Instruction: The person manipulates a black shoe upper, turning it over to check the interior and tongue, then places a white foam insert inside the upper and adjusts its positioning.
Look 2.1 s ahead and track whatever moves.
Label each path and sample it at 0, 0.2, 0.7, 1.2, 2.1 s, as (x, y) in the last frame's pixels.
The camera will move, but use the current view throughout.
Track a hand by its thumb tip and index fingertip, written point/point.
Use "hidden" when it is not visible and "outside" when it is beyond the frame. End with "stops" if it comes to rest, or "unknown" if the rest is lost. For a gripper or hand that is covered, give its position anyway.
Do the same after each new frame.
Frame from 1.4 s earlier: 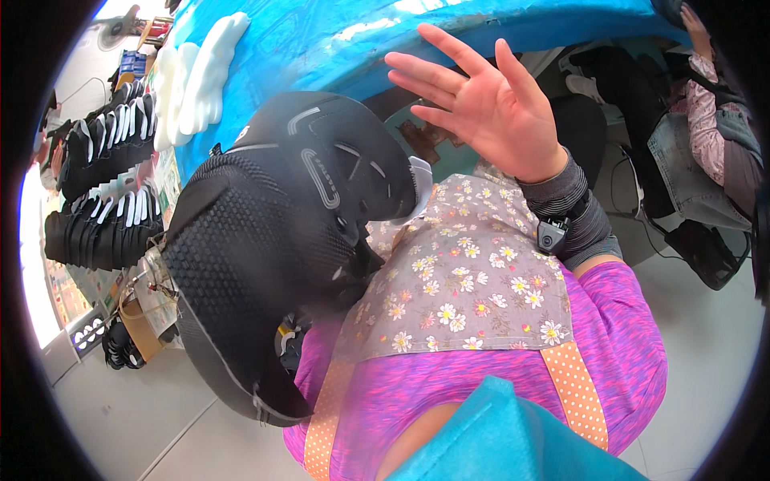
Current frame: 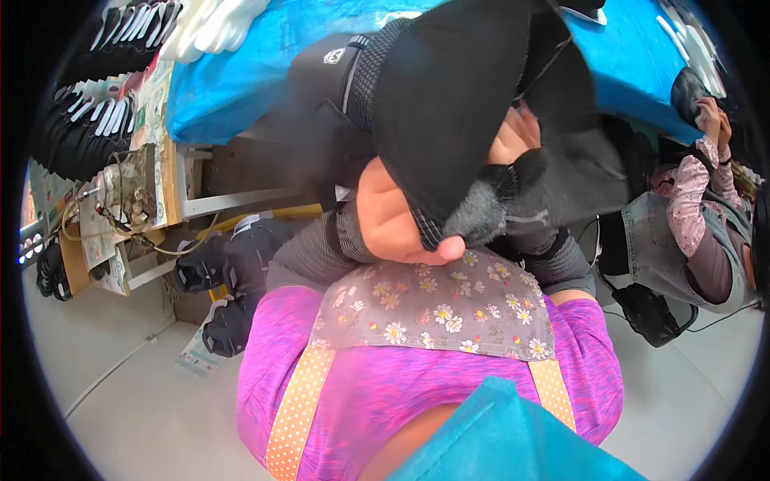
black shoe upper: (463, 120) (512, 142) (557, 206) (528, 198) (436, 102)
white foam insert: hidden hidden (439, 147) (415, 149) (415, 89)
left hand: (451, 245)/(454, 181) (432, 310)/(428, 252) (435, 237)/(458, 243) (413, 231)/(454, 226) (405, 127)/(419, 109)
right hand: (459, 145)/(455, 103) (511, 127)/(517, 112) (472, 212)/(463, 194) (507, 196)/(494, 161) (447, 124)/(449, 93)

